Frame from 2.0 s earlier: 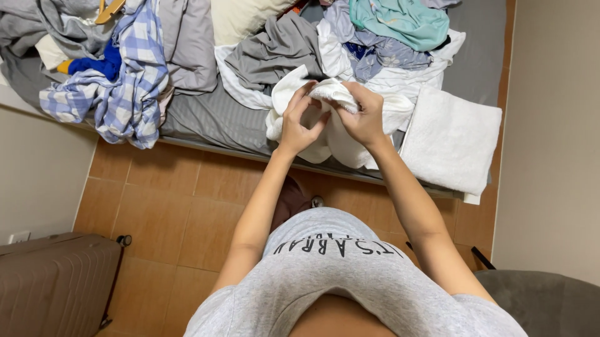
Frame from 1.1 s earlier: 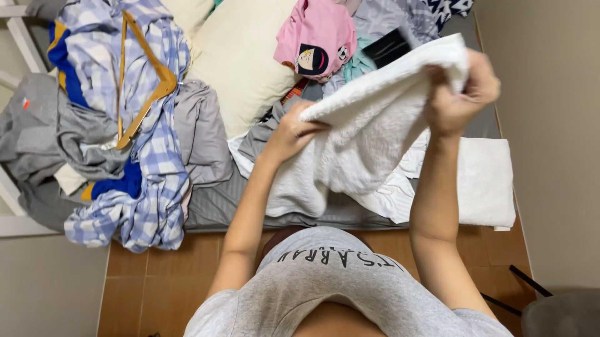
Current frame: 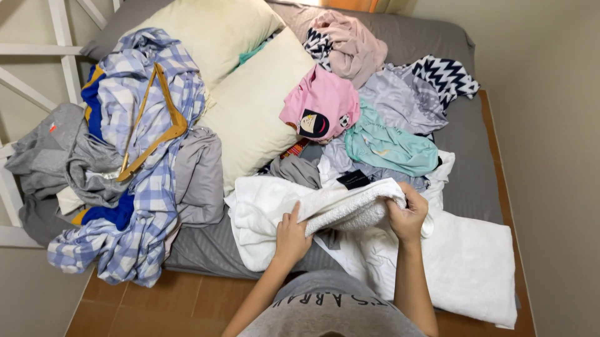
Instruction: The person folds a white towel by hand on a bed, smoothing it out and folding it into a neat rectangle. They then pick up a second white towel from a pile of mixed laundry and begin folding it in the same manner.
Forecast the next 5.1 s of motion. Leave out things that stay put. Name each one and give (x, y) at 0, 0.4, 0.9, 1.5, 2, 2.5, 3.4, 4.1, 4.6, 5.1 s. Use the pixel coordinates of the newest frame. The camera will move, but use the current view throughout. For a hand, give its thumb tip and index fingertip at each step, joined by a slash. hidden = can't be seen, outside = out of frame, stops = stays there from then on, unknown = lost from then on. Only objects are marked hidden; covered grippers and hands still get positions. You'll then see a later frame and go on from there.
white towel with black tag: (323, 209) (323, 210) (327, 222) (325, 218) (339, 203) (342, 197) (358, 194) (363, 197) (371, 199) (383, 195)
left hand: (312, 234)/(309, 220) (307, 233)/(301, 208) (335, 238)/(333, 221) (303, 233)/(301, 225) (280, 231)/(280, 224) (309, 207)/(305, 200) (324, 208)/(322, 201) (338, 207)/(336, 197) (330, 233)/(326, 226) (339, 232)/(343, 225)
right hand: (388, 196)/(388, 189) (391, 196)/(392, 190) (375, 213)/(376, 203) (391, 189)/(388, 181) (398, 166)/(400, 166) (397, 170)/(409, 173) (405, 160)/(415, 158) (399, 163)/(396, 156) (419, 156)/(414, 143) (438, 151)/(438, 140)

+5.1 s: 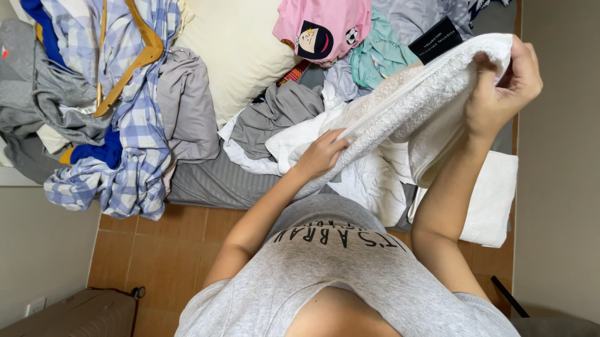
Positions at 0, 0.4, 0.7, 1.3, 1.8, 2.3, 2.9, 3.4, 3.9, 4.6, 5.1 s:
white towel with black tag: (398, 112) (403, 115) (366, 112) (341, 143) (354, 151) (353, 152) (365, 141) (384, 128) (395, 124) (401, 121) (405, 113)
left hand: (343, 151)/(348, 143) (335, 122)/(340, 110) (325, 88)/(329, 74) (353, 118)/(361, 109) (337, 127)/(333, 126) (316, 148)/(320, 134) (304, 126)/(316, 120) (337, 138)/(330, 127) (349, 144)/(341, 129) (325, 134)/(323, 121) (320, 139)/(319, 127)
right hand: (484, 55)/(489, 38) (503, 68)/(510, 53) (474, 144)/(463, 126) (359, 138)/(355, 123) (370, 141)/(371, 125) (373, 145)/(375, 129) (419, 130)/(422, 115) (452, 114)/(448, 94) (450, 106)/(450, 84) (468, 97)/(468, 80) (467, 82)/(479, 66)

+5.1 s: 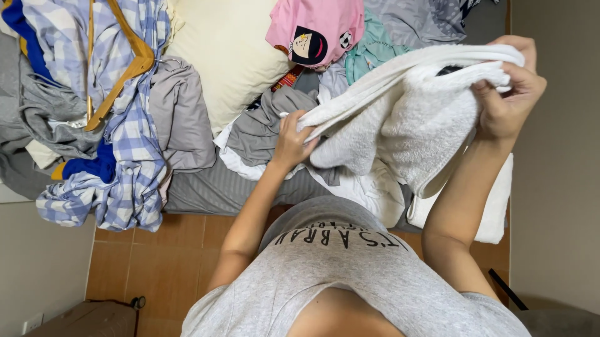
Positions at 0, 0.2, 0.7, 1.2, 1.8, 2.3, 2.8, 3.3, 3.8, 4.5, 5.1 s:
white towel with black tag: (403, 112) (406, 111) (406, 113) (411, 108) (404, 114) (336, 134) (344, 145) (345, 136) (358, 144) (361, 150) (355, 149)
left hand: (317, 140)/(315, 128) (320, 145)/(321, 133) (319, 139)/(326, 128) (322, 133)/(322, 121) (314, 128)/(315, 121) (345, 102)/(335, 108) (335, 121)/(338, 111) (342, 122)/(341, 106) (357, 132)/(363, 108) (362, 132)/(365, 109) (365, 138)/(367, 103)
right hand: (466, 80)/(478, 63) (482, 79)/(489, 61) (472, 89)/(480, 69) (484, 85)/(491, 66) (466, 84)/(478, 76) (361, 121)/(372, 123) (353, 127)/(367, 121) (343, 142)/(348, 133) (379, 118)/(385, 113) (381, 122)/(380, 118) (424, 120)/(369, 112)

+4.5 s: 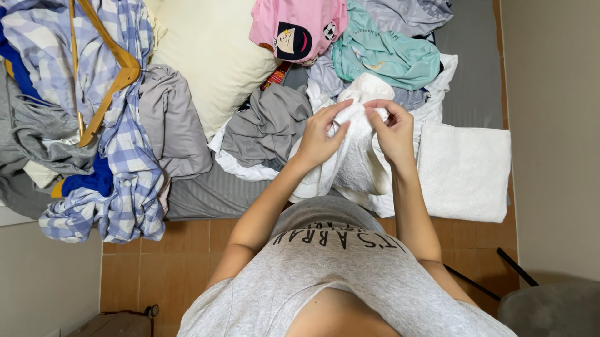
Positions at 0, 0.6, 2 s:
white towel with black tag: (352, 140) (343, 141) (334, 121)
left hand: (350, 123)/(351, 99) (352, 128)/(351, 93) (260, 115)/(242, 80)
right hand: (369, 111)/(368, 106) (409, 105)/(354, 102) (399, 121)/(399, 100)

